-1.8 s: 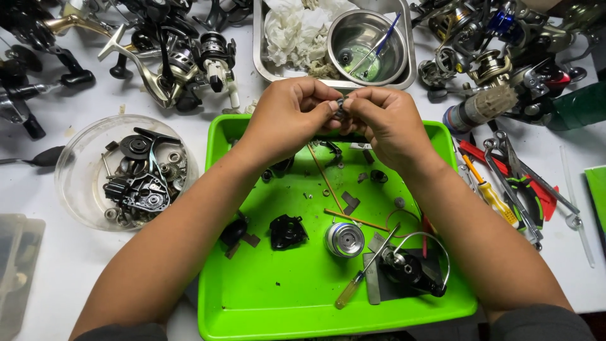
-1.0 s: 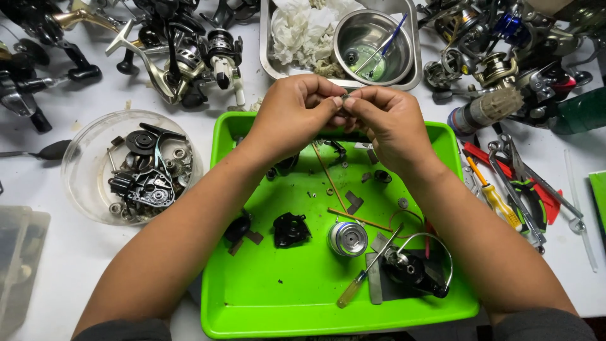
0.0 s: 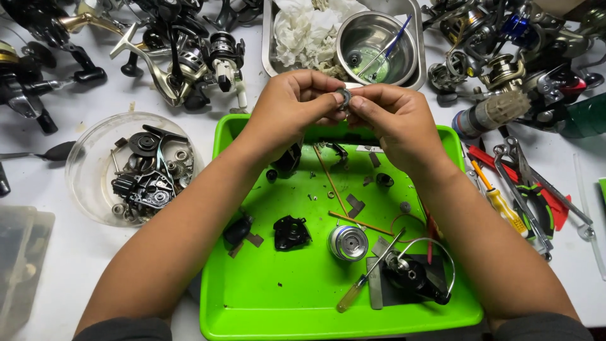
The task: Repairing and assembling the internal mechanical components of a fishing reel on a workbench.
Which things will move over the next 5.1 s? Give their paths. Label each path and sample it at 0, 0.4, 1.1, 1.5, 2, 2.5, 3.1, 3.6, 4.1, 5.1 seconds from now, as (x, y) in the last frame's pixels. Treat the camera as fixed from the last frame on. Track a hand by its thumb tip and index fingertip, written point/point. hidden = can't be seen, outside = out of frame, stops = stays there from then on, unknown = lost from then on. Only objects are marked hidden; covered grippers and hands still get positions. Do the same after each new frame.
left hand: (344, 97)/(343, 88) (341, 106)/(340, 98) (343, 106)/(337, 100) (343, 104)/(339, 101) (344, 109)/(337, 102) (344, 105)/(338, 102) (342, 112)/(343, 99) (343, 112)/(344, 99) (342, 111)/(342, 101) (345, 98)/(349, 92)
right hand: (354, 101)/(350, 96) (348, 104)/(344, 104) (350, 104)/(344, 108) (349, 104)/(346, 110) (348, 105)/(343, 111) (349, 106)/(339, 109) (349, 104)/(345, 106) (349, 104)/(343, 107) (348, 105)/(342, 109) (353, 98)/(352, 97)

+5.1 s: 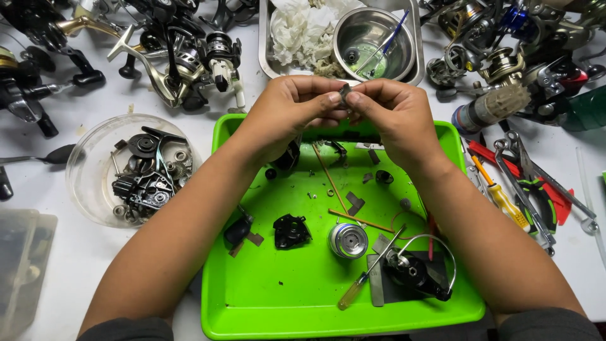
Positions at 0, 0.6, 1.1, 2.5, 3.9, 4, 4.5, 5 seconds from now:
left hand: (341, 95)/(345, 89) (344, 102)/(349, 90) (342, 104)/(350, 93) (342, 104)/(350, 94) (341, 104)/(349, 94) (338, 105)/(350, 94) (338, 102)/(349, 96) (341, 104)/(352, 99)

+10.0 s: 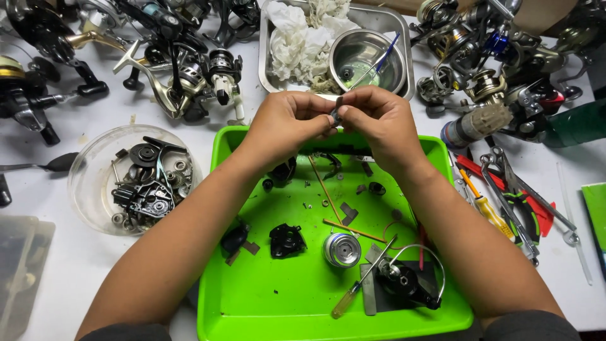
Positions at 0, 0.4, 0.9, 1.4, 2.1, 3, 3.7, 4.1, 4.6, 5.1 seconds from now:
left hand: (332, 121)/(340, 108) (327, 109)/(335, 90) (334, 113)/(336, 99) (332, 109)/(335, 101) (332, 112)/(338, 102) (331, 113)/(336, 93) (336, 115)/(341, 96) (337, 117)/(342, 96) (339, 120)/(344, 99) (340, 121)/(345, 102)
right hand: (338, 108)/(341, 98) (346, 102)/(348, 99) (342, 107)/(342, 100) (338, 110)/(341, 104) (344, 107)/(349, 101) (342, 107)/(344, 108) (342, 108)/(340, 105) (344, 106)/(342, 108) (347, 110)/(346, 111) (348, 113)/(346, 112)

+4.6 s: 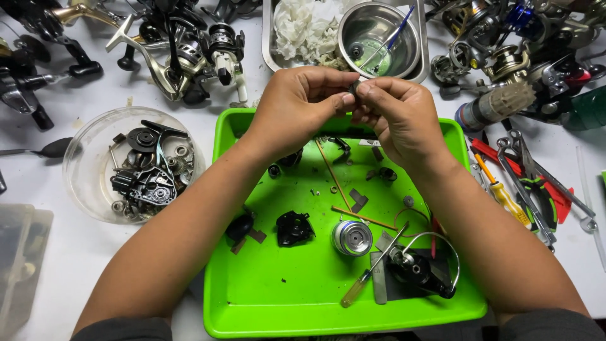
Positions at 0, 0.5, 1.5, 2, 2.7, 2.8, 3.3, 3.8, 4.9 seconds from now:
left hand: (354, 101)/(359, 78) (355, 101)/(361, 81) (358, 107)/(367, 88) (355, 108)/(364, 86) (355, 108)/(362, 85) (354, 109)/(364, 88) (353, 107)/(359, 83) (349, 107)/(358, 85) (351, 104)/(357, 72)
right hand: (362, 90)/(360, 91) (363, 94)/(361, 92) (362, 93)/(360, 97) (355, 95)/(356, 95) (356, 98)/(355, 95) (354, 96)/(354, 94) (356, 97)/(354, 91) (352, 95)/(350, 95) (352, 88)/(347, 84)

